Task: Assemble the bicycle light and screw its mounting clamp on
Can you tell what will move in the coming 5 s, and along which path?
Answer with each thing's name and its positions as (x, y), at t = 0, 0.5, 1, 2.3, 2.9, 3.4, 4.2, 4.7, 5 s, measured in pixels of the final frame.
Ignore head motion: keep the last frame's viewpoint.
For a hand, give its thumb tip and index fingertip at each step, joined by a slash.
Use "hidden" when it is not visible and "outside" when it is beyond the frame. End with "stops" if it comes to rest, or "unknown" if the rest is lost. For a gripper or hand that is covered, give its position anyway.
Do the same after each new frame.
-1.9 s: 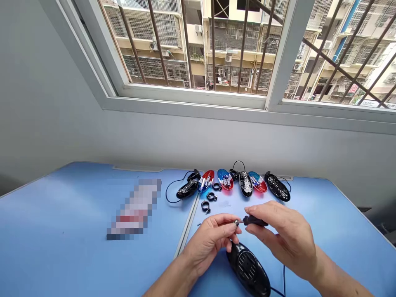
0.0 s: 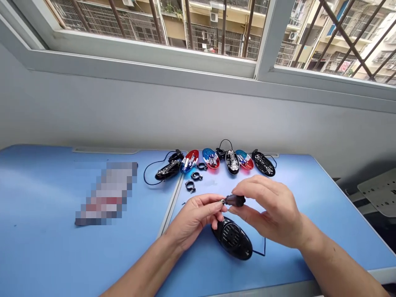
black-handled screwdriver: (234, 200) (236, 197) (238, 193) (236, 193) (232, 192) (231, 198) (234, 198) (230, 202) (233, 199)
left hand: (227, 205)/(228, 205) (226, 210)/(227, 214) (229, 212)/(228, 214) (228, 209)/(226, 215) (230, 214)/(226, 219) (230, 211)/(226, 218) (231, 211)/(229, 213) (230, 208)/(228, 213) (231, 208)/(230, 214)
right hand: (237, 203)/(233, 203) (236, 206)/(222, 212) (233, 197)/(233, 193) (229, 201)/(227, 194) (227, 199)/(224, 193) (236, 200)/(223, 198) (228, 204)/(229, 200) (237, 205)/(221, 202) (225, 206)/(223, 197)

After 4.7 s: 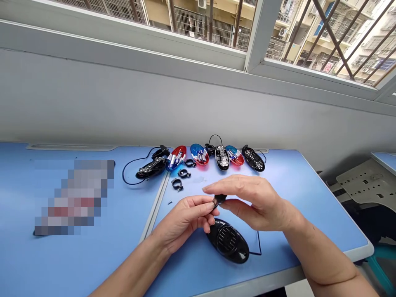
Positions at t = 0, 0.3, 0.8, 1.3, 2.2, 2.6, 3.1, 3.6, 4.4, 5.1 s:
black-handled screwdriver: (219, 200) (221, 196) (221, 199) (226, 193) (221, 196) (220, 198) (221, 195) (220, 194) (232, 190) (234, 196)
black ring mounting clamp: (214, 206) (214, 207) (214, 209) (215, 212) (213, 210) (212, 211) (212, 212) (211, 210) (198, 193) (223, 204)
left hand: (220, 205)/(218, 210) (221, 205)/(220, 211) (220, 208)/(219, 214) (220, 214)/(219, 215) (219, 210)/(219, 212) (218, 207)/(218, 212) (219, 209)/(218, 214) (217, 206)/(217, 210) (204, 184)/(203, 191) (231, 199)/(224, 201)
right hand: (226, 202)/(209, 200) (214, 203)/(212, 195) (222, 203)/(215, 201) (218, 203)/(213, 192) (223, 203)/(205, 193) (217, 205)/(202, 192) (213, 203)/(206, 193) (218, 201)/(215, 195) (237, 197)/(238, 197) (228, 203)/(223, 194)

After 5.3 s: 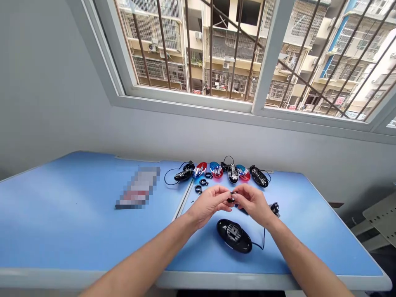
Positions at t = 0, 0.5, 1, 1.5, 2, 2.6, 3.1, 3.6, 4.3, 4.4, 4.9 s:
black ring mounting clamp: (231, 199) (238, 200) (231, 195) (225, 199) (221, 202) (217, 205) (217, 205) (216, 207) (220, 210) stops
black oval bicycle light base with wired switch: (235, 235) (236, 240) (221, 211) (222, 213) (221, 211) (221, 212) (220, 211) (222, 215) (226, 215) stops
small dark screw: (192, 201) (192, 201) (192, 201) (192, 201) (192, 201) (192, 201) (192, 201) (192, 201) (192, 201) (192, 201) (205, 195)
left hand: (235, 195)/(232, 197) (229, 255)/(238, 235) (213, 219)/(218, 210) (217, 223)/(226, 207) (218, 215)/(228, 204) (218, 211)/(228, 206) (221, 208)/(227, 206) (221, 214)/(227, 206) (224, 217)/(227, 212) stops
right hand: (233, 195)/(233, 197) (240, 197)/(241, 197) (232, 193)/(232, 194) (227, 199)/(225, 200) (225, 201)/(221, 201) (223, 202)/(217, 203) (223, 202)/(218, 204) (223, 204)/(217, 205) (201, 194)/(199, 198) (196, 198)/(195, 201) (193, 199)/(195, 204)

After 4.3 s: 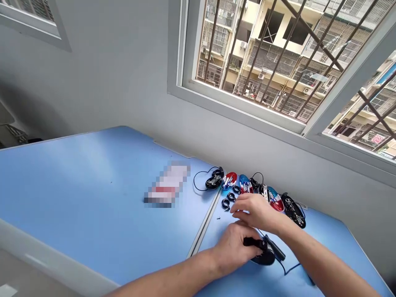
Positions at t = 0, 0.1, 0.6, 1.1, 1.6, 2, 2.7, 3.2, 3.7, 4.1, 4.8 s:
black ring mounting clamp: (255, 243) (254, 244) (255, 246) (256, 242) (266, 231) (268, 234) stops
black oval bicycle light base with wired switch: (260, 252) (260, 253) (261, 255) (262, 252) (268, 242) (269, 242) (265, 242) (265, 242) (265, 242) (267, 243) (271, 240)
small dark screw: (218, 218) (218, 218) (239, 217) (264, 217) (283, 235) (279, 233) (272, 230) (273, 233) (272, 231) (273, 235) (276, 234)
left hand: (259, 254)/(264, 250) (259, 255)/(265, 251) (262, 257)/(268, 251) (260, 251)/(265, 249) (271, 236)/(271, 237) (269, 239)/(273, 240) (266, 239)/(272, 240) (265, 239)/(272, 241) (264, 239)/(271, 240) (265, 241)/(273, 240) (266, 238)/(275, 240)
right hand: (235, 213)/(233, 217) (228, 215)/(226, 218) (223, 214)/(224, 220) (268, 218)/(263, 220) (291, 239)/(286, 244) (285, 241)/(280, 238) (279, 238)/(271, 232) (279, 243)/(272, 235) (280, 248)/(270, 236) (281, 250)/(269, 237) (289, 245)/(283, 228)

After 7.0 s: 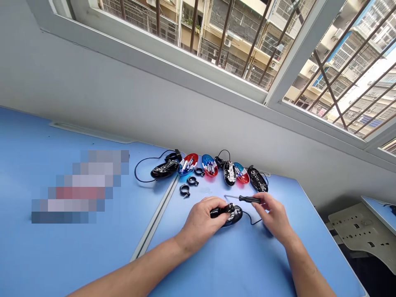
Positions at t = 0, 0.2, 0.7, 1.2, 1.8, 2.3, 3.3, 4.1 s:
black-handled screwdriver: (245, 199) (263, 185) (244, 185) (243, 189) (242, 193) (241, 195) stops
right hand: (254, 203)/(253, 200) (272, 184)/(272, 179) (253, 177)/(250, 166) (251, 183)/(247, 172) (249, 187)/(244, 176) (245, 192)/(243, 183) (251, 192)/(243, 181) (246, 195)/(246, 185)

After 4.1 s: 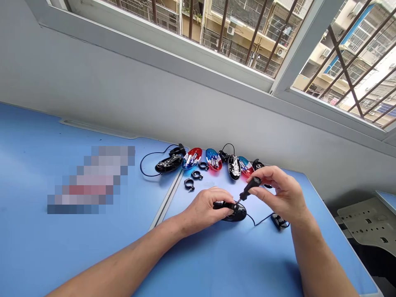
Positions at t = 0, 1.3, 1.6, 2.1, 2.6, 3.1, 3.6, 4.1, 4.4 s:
right hand: (251, 189)/(250, 179) (247, 188)/(245, 180) (246, 187)/(248, 178) (246, 196)/(239, 184) (242, 195)/(244, 187) (246, 187)/(249, 172) (254, 194)/(246, 181) (249, 197)/(245, 189) (247, 197)/(249, 192)

